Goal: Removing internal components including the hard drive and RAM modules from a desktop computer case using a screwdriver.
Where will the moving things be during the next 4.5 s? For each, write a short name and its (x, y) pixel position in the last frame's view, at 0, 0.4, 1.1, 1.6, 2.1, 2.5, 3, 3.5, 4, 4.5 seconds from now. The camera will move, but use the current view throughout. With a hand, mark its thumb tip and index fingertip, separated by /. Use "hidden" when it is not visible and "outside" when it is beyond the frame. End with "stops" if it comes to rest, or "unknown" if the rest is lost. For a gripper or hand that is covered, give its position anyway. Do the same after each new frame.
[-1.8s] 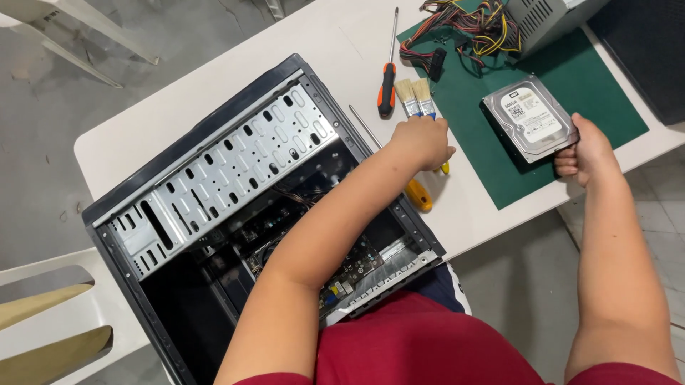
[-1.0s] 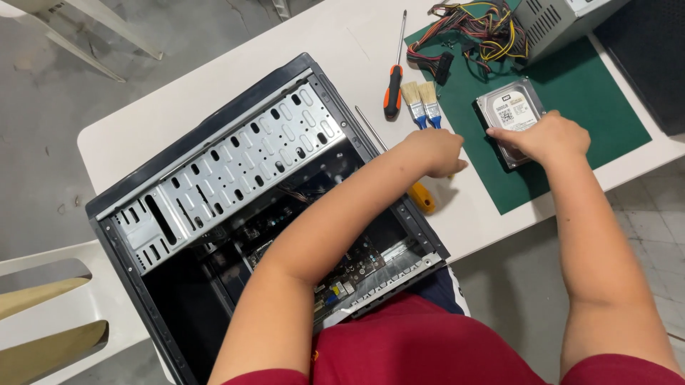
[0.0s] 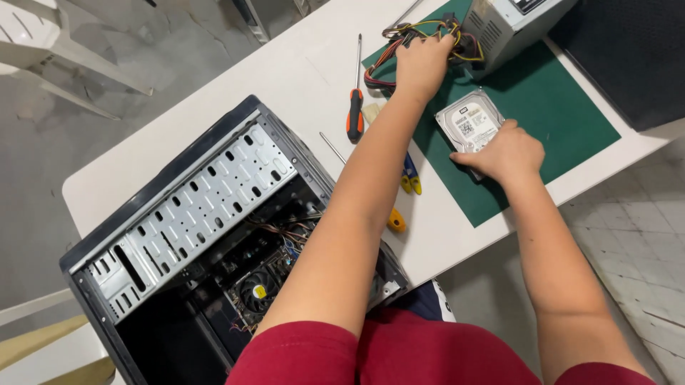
silver hard drive: (474, 127) (449, 97) (449, 88) (448, 65) (456, 58) stops
multicolored power supply cable bundle: (430, 45) (428, 39) (404, 50) stops
orange and black screwdriver: (356, 101) (356, 101) (356, 101) (356, 101) (356, 101) (356, 101) (356, 101) (356, 101) (352, 85) (360, 142)
left hand: (436, 53)/(446, 40) (424, 48)/(437, 47) (479, 15)/outside (302, 157)/(291, 135) (153, 297)/(150, 276) (162, 312)/(157, 291) (162, 316)/(161, 297) (166, 307)/(167, 301) stops
right hand: (451, 155)/(506, 137) (425, 124)/(482, 100) (456, 88)/(470, 87) (413, 104)/(418, 99) (426, 102)/(418, 103) (432, 104)/(412, 99) (430, 95)/(419, 92) (390, 137)/(407, 126) (356, 105)/(358, 87) (370, 168)/(372, 152)

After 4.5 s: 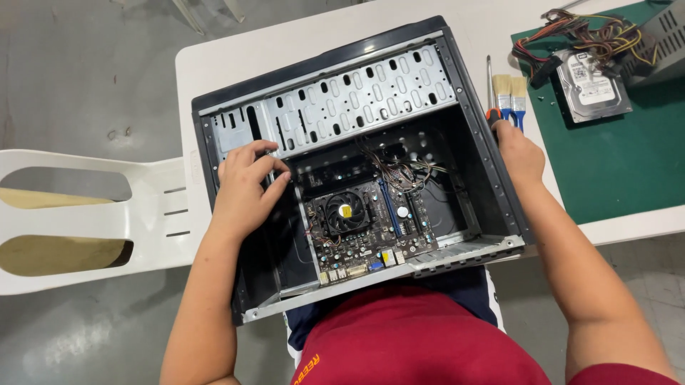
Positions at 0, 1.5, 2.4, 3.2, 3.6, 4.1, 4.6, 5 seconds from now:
left hand: (287, 176)/(284, 176) (242, 186)/(237, 147) (361, 176)/(372, 169) (314, 185)/(325, 183) (311, 178)/(309, 180) (302, 183)/(302, 185) (305, 190)/(301, 192) (303, 195)/(298, 202)

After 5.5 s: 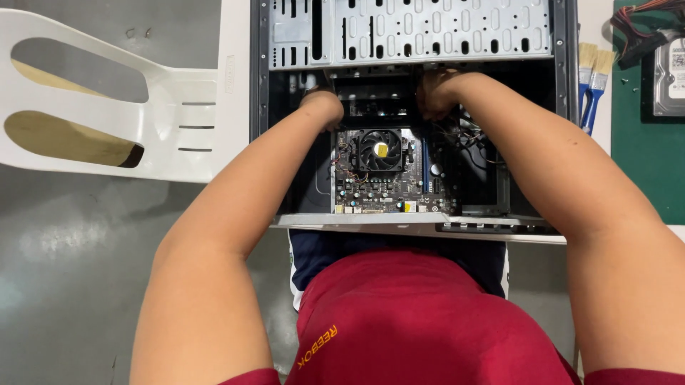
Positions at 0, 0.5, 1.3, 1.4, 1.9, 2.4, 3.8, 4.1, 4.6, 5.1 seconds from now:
black RAM module: hidden hidden hidden hidden hidden (389, 106) hidden (658, 130) (630, 128) (625, 129)
left hand: (329, 126)/(326, 124) (339, 119)/(335, 128) (342, 121)/(338, 134) (342, 121)/(338, 134) (343, 119)/(337, 134) (327, 113)/(321, 120) (347, 123)/(326, 114) stops
right hand: (425, 119)/(423, 117) (425, 122)/(426, 120) (429, 124)/(427, 122) (429, 124)/(427, 123) (431, 124)/(428, 119) (394, 123)/(392, 114) unknown

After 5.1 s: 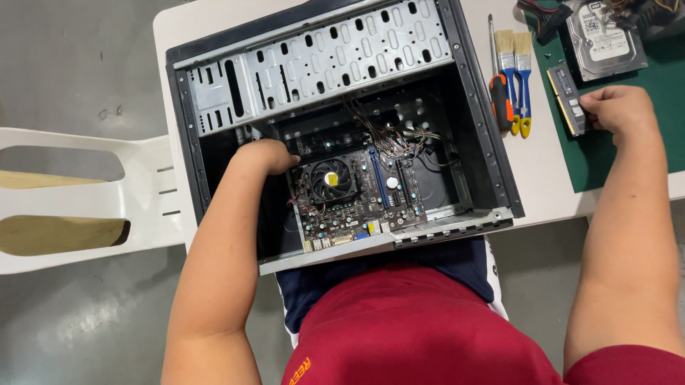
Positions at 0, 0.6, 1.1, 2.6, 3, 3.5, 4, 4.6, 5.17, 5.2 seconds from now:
black RAM module: (567, 99) (566, 95) (564, 91) (558, 72) (557, 73) (553, 71) (547, 73) (538, 76) stops
left hand: (300, 157)/(280, 154) (300, 158)/(279, 157) (302, 161)/(277, 162) (299, 159)/(276, 163) (300, 158)/(277, 163) (305, 157)/(283, 165) (361, 213)/(355, 157) (347, 202)/(350, 165) (350, 199)/(355, 162) (351, 198)/(355, 162)
right hand: (581, 98)/(582, 104) (586, 97)/(586, 101) (561, 104)/(578, 105) (556, 97)/(576, 97) (563, 108)/(574, 107) (564, 103)/(574, 102) (527, 60)/(529, 49) (367, 169)/(364, 175) (380, 179)/(387, 181) (381, 178)/(388, 181)

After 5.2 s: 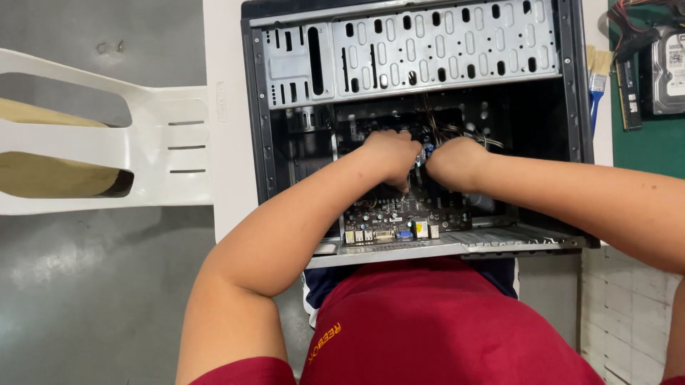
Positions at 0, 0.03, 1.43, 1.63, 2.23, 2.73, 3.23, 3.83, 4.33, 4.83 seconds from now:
left hand: (406, 191)/(414, 153) (406, 189)/(414, 152) (415, 164)/(411, 146) (413, 162)/(409, 147) stops
right hand: (434, 173)/(441, 177) (434, 173)/(442, 177) (437, 169)/(442, 173) (441, 165)/(446, 169) (443, 168)/(446, 170) (456, 180)/(442, 194) (456, 181)/(458, 184) (455, 183)/(465, 184) (444, 177)/(459, 178) (445, 181)/(457, 177)

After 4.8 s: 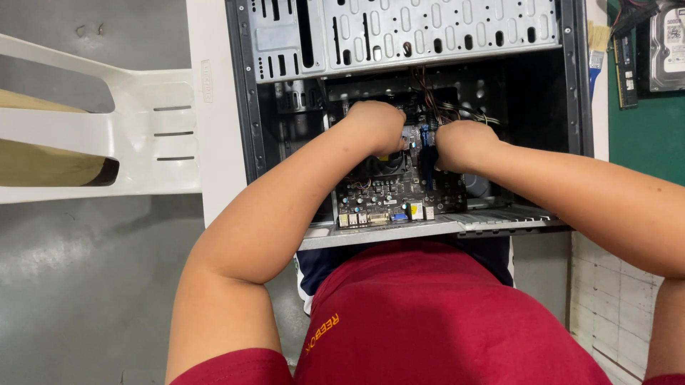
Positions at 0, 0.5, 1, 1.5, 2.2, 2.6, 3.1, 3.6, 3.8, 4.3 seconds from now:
left hand: (402, 144)/(396, 126) (402, 144)/(396, 128) (401, 144)/(395, 127) (402, 145)/(394, 128) (426, 161)/(438, 162) (441, 160)/(439, 168) (439, 155)/(433, 168) (435, 155)/(433, 164) (429, 157)/(426, 157) (434, 163)/(433, 155)
right hand: (440, 160)/(452, 157) (439, 161)/(452, 166) (439, 163)/(430, 167) (445, 157)/(446, 166) (477, 119)/(473, 124) (467, 130)/(466, 131) stops

